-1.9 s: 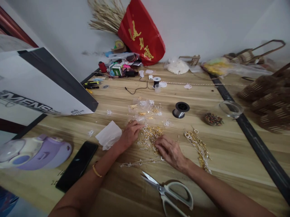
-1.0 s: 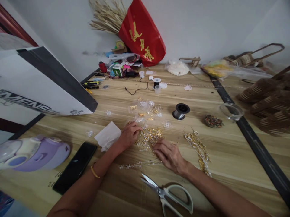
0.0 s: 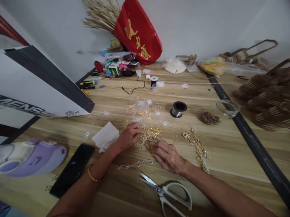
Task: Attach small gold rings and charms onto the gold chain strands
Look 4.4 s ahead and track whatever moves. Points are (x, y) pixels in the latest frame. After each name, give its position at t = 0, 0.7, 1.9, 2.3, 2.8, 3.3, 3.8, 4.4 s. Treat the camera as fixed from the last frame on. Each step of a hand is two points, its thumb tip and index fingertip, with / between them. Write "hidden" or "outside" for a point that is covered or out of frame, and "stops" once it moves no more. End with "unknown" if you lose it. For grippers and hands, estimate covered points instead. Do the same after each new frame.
left hand: (139, 133)/(145, 135) (144, 133)/(146, 133) (146, 135)/(145, 138) (150, 135)/(151, 136) (146, 136)/(148, 136) (146, 136)/(146, 137) (146, 135)/(148, 135) (150, 138)/(151, 140)

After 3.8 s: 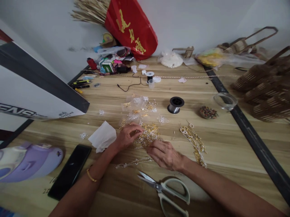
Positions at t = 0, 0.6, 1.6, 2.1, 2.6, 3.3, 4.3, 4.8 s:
left hand: (143, 133)/(144, 133) (146, 136)/(148, 138) (144, 135)/(145, 136) (145, 135)/(145, 135) (149, 139)/(149, 141) (156, 151)/(156, 152) (156, 152)/(156, 154) (153, 150)/(155, 153)
right hand: (150, 154)/(147, 153) (149, 157)/(146, 155) (152, 145)/(150, 145) (156, 139)/(155, 141) (158, 136)/(158, 138) stops

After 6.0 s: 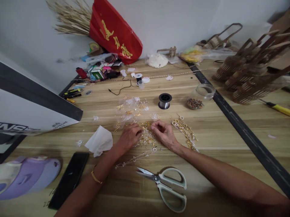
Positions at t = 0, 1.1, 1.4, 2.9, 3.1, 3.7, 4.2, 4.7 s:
left hand: (142, 132)/(143, 134) (142, 133)/(143, 134) (142, 133)/(143, 135) (142, 133)/(142, 134) (142, 133)/(143, 134) (143, 133)/(143, 134) (151, 147)/(149, 149) (146, 138)/(146, 139)

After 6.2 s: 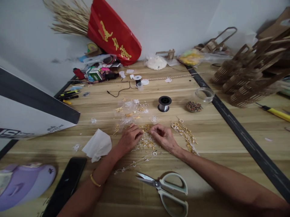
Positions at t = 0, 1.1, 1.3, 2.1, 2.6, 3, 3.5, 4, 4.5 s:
small gold ring: (150, 131) (151, 131) (150, 130) (145, 136) (144, 138) (145, 138) (145, 140) (145, 138) (147, 137)
left hand: (143, 134)/(143, 136) (138, 131)/(139, 131) (141, 132)/(141, 131) (148, 141)/(146, 132) (146, 143)/(146, 133) (146, 144)/(145, 135) (145, 143)/(144, 136) (145, 138)/(144, 135) (126, 122)/(124, 124)
right hand: (151, 132)/(152, 134) (150, 132)/(151, 134) (150, 132)/(151, 134) (149, 140)/(144, 140) (147, 142)/(142, 142) (148, 143)/(143, 143) (147, 144)/(142, 142) (148, 142)/(146, 139) (149, 139)/(147, 136)

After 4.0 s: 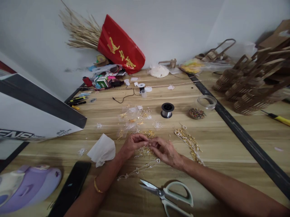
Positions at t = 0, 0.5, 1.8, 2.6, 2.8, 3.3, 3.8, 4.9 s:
small gold ring: (149, 143) (151, 143) (155, 134) (155, 135) (155, 135) (155, 135) (153, 141) (152, 141)
left hand: (149, 143)/(148, 141) (131, 127)/(128, 129) (147, 142)/(148, 144) (149, 141)/(149, 142) (147, 139)/(148, 140) (148, 138)/(147, 137) (149, 139)/(148, 138) (150, 140)/(150, 140)
right hand: (151, 147)/(149, 145) (152, 145)/(151, 142) (156, 135)/(156, 137) (156, 135)/(155, 137) (155, 136)/(155, 137) (156, 137)/(155, 138) (155, 143)/(153, 144) (154, 144)/(152, 145)

